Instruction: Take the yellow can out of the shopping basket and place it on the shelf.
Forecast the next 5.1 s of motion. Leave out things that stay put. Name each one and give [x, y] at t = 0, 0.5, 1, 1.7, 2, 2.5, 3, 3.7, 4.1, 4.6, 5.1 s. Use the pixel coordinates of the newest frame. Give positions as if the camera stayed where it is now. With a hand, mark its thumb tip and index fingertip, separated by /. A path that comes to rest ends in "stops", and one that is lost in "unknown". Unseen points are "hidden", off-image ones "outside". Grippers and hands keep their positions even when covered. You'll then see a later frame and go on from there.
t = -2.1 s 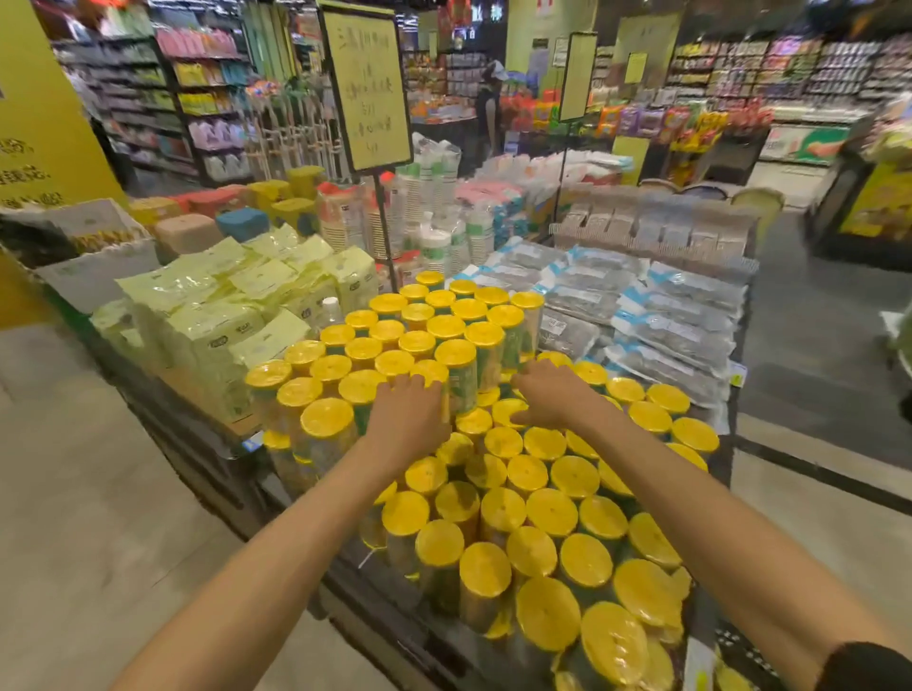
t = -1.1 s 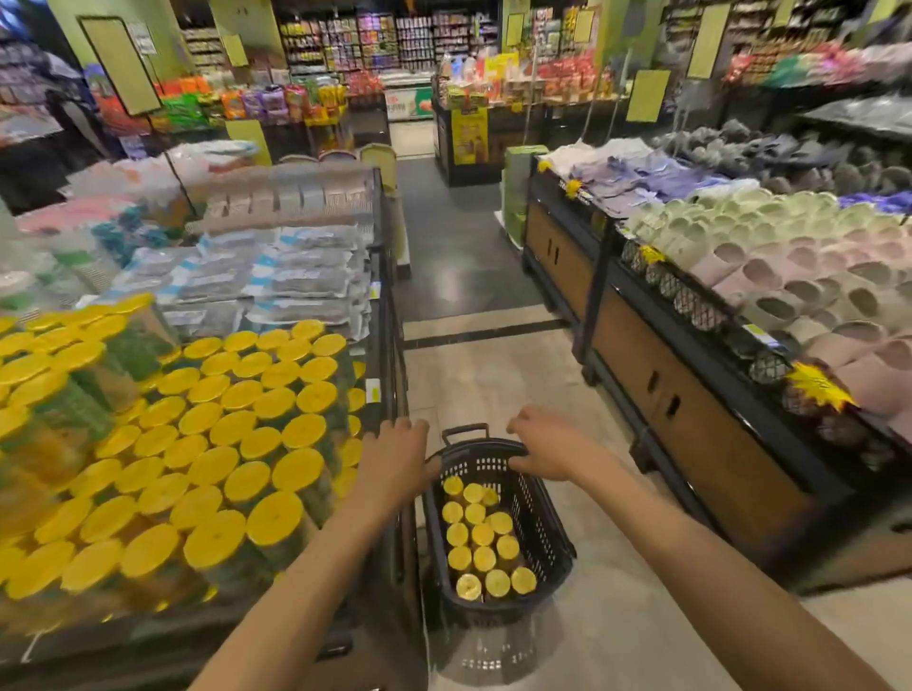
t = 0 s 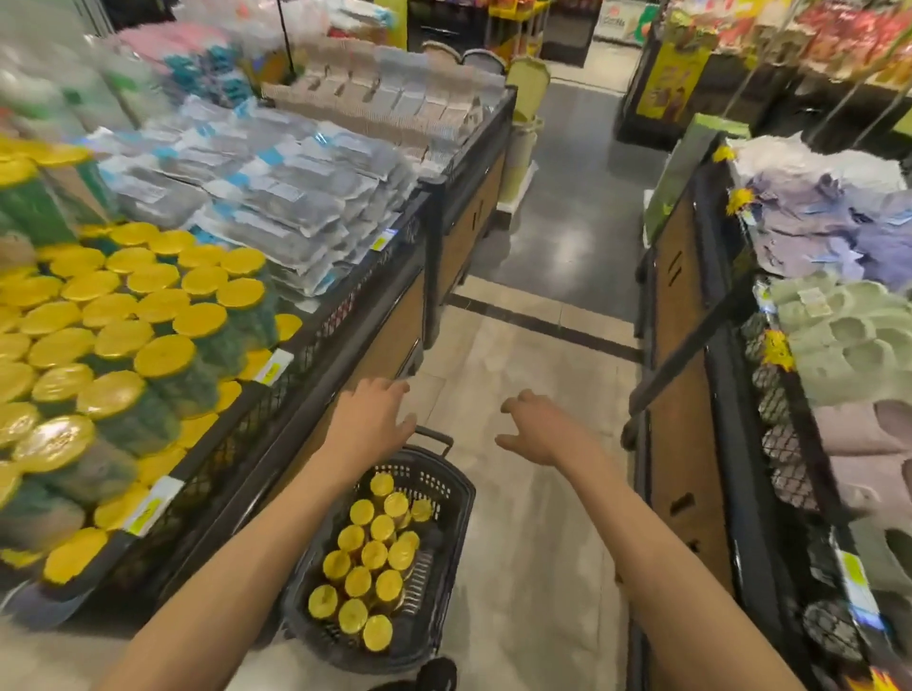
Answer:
yellow-lidded can: [389, 587] [389, 587] [389, 587] [389, 587] [389, 587] [393, 560] [394, 561] [395, 540] [394, 534] [338, 675] outside
yellow-lidded can: [396, 507] [396, 507] [396, 507] [396, 507] [396, 507] [388, 509] [390, 508] [414, 467] [421, 430] [359, 477] [240, 661]
left hand: [415, 414]/[406, 390] [413, 409]/[391, 396] [426, 481]/[407, 490] [404, 520]/[384, 521] [409, 546]/[390, 544] [414, 550]/[390, 541] [415, 557]/[391, 543] [423, 518]/[383, 515] [438, 471]/[387, 498] [396, 620]/[324, 680] outside
right hand: [498, 434]/[503, 403] [467, 378]/[462, 363] [451, 411]/[438, 400] [408, 478]/[393, 466] [404, 508]/[386, 495] [406, 518]/[386, 499] [406, 517]/[386, 497] [429, 469]/[407, 444] [444, 420]/[411, 399] [388, 466]/[344, 439] outside/[176, 664]

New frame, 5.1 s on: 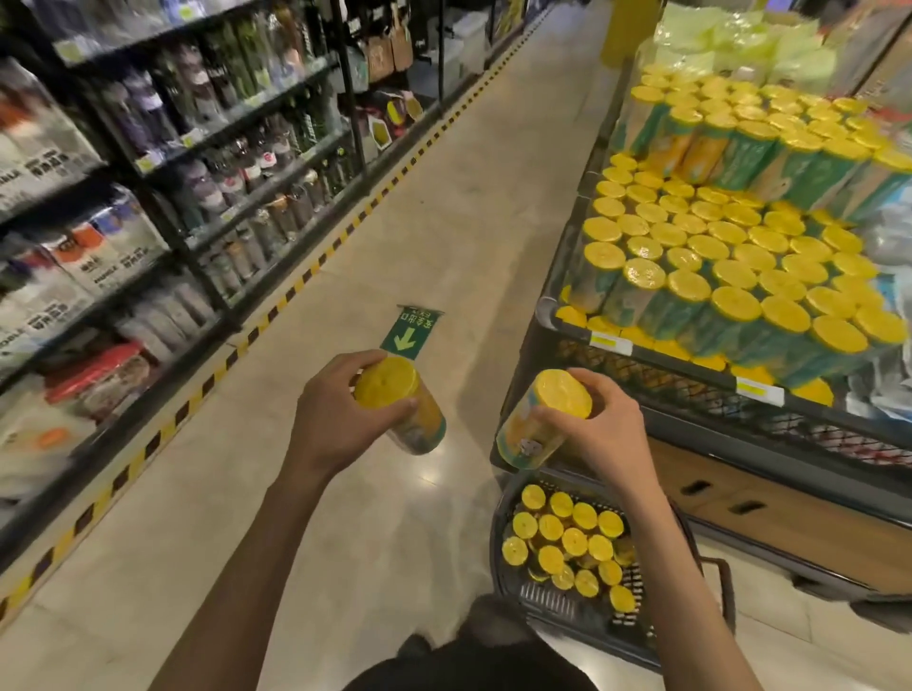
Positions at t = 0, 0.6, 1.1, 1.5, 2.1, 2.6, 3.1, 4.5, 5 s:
yellow-lidded can: [400, 403] [456, 217] [553, 126] [595, 66] [634, 60] [634, 79] [633, 79] [629, 82] hidden
yellow-lidded can: [544, 417] [548, 257] [603, 188] [622, 154] [640, 139] [640, 137] [642, 142] stops
left hand: [414, 402]/[386, 350] [466, 231]/[453, 196] [558, 155]/[558, 130] [597, 110]/[613, 91] [637, 107]/[673, 95] [632, 122]/[671, 113] [632, 121]/[673, 113] [671, 236]/[713, 234] [603, 359]/[648, 365]
right hand: [536, 409]/[566, 369] [537, 244]/[570, 221] [590, 176]/[628, 158] [610, 137]/[653, 130] [628, 120]/[670, 120] [628, 118]/[666, 119] [629, 121]/[671, 121] [660, 285]/[704, 304] [558, 427]/[601, 463]

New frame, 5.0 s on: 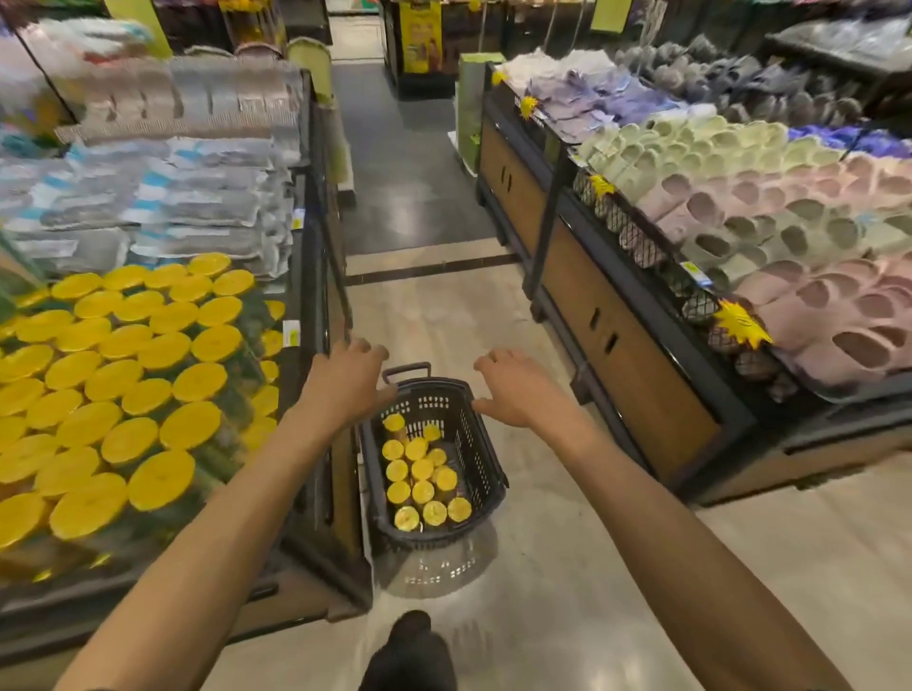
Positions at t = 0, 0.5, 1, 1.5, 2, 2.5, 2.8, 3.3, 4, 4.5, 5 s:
yellow-lidded can: [422, 470] [422, 470] [422, 470] [422, 470] [422, 470] [422, 470] [422, 470] [409, 460] [413, 454] [435, 427] [451, 376]
yellow-lidded can: [393, 425] [393, 425] [393, 425] [393, 425] [393, 425] [393, 425] [393, 425] [398, 431] [405, 422] [420, 373] [431, 301]
left hand: [397, 382]/[383, 352] [438, 339]/[425, 324] [408, 319]/[390, 314] [388, 319]/[369, 327] [413, 341]/[397, 357] [427, 409]/[413, 422] [426, 436]/[412, 445] [424, 442]/[407, 452] [430, 432]/[409, 447] [447, 385]/[429, 413] [466, 315]/[456, 345]
right hand: [471, 401]/[478, 365] [493, 349]/[493, 327] [449, 303]/[441, 289] [404, 303]/[391, 300] [408, 319]/[390, 320] [413, 379]/[395, 377] [409, 410]/[393, 408] [406, 428]/[383, 426] [416, 419]/[393, 416] [434, 369]/[405, 369] [447, 292]/[411, 299]

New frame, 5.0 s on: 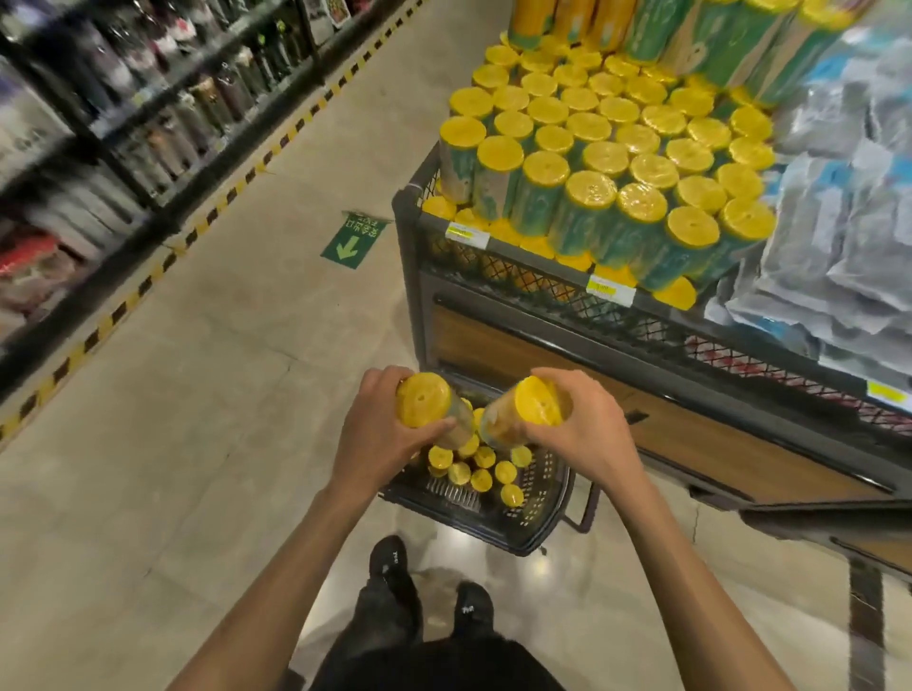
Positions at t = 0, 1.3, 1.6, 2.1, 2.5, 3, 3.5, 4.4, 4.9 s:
yellow-lidded can: [435, 407] [234, 242] [310, 157] [435, 84] [511, 47] [576, 9] [578, 20] [576, 28] [577, 17]
yellow-lidded can: [523, 410] [329, 252] [394, 177] [500, 107] [559, 65] [607, 34] [614, 33] [614, 44] [619, 33]
left hand: [454, 424]/[417, 377] [186, 212]/[177, 174] [289, 122]/[273, 76] [425, 37]/[431, 1] [504, 0]/outside outside outside outside [612, 7]/outside
right hand: [514, 430]/[530, 373] [281, 230]/[332, 189] [354, 145]/[402, 112] [467, 55]/[516, 34] [527, 16]/outside outside outside outside [641, 33]/[674, 34]

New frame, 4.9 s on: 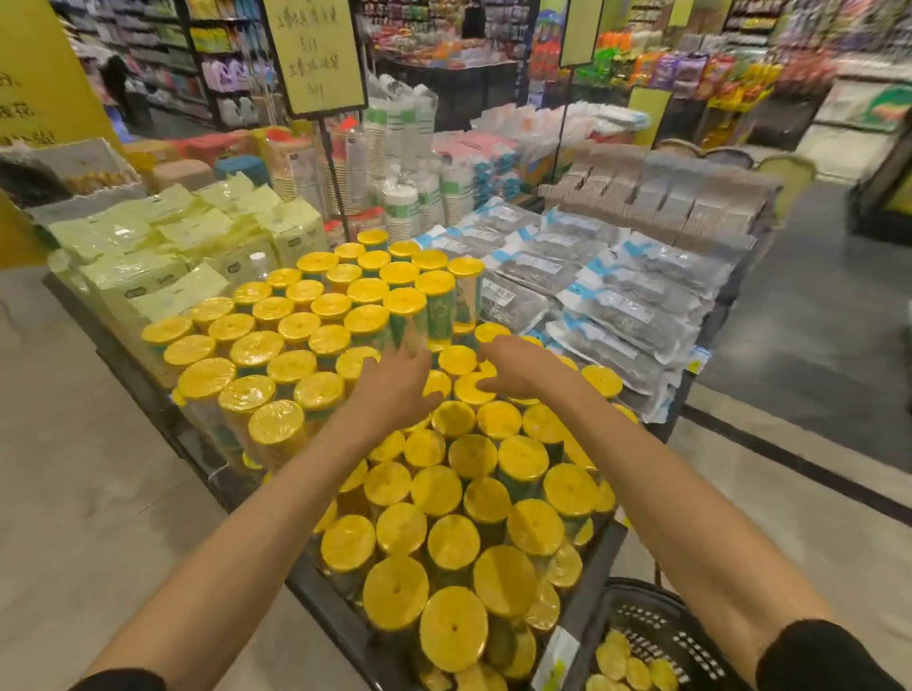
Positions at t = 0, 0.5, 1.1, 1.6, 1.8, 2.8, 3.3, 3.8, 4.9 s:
left hand: [441, 392]/[426, 356] [691, 522]/[669, 468] outside outside outside [814, 631]/[778, 639] outside outside outside
right hand: [479, 382]/[485, 359] [771, 540]/[781, 509] outside outside outside [802, 556]/[762, 536] [755, 635]/[719, 612] [656, 667]/[627, 646] [633, 689]/[601, 655]

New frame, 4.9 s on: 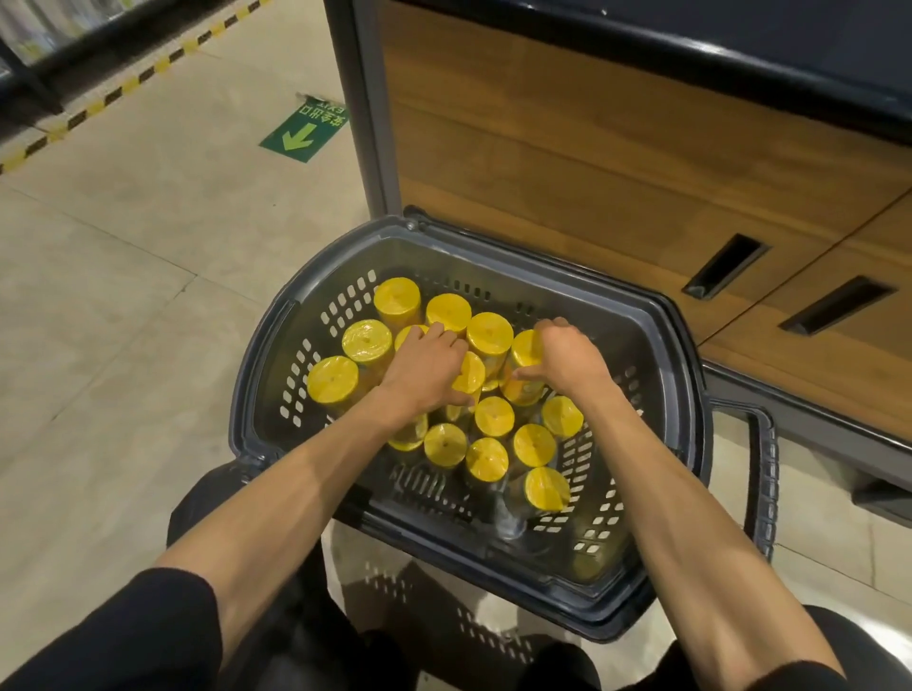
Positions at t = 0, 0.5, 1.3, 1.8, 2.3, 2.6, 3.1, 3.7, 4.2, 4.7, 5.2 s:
yellow-lidded can: [465, 378] [484, 331] hidden hidden hidden hidden outside outside outside outside outside
yellow-lidded can: [526, 362] [639, 270] hidden hidden hidden hidden hidden hidden hidden hidden outside
left hand: [475, 398]/[459, 350] [524, 311]/[486, 224] unknown
right hand: [510, 378]/[538, 333] [625, 271]/[675, 206] unknown

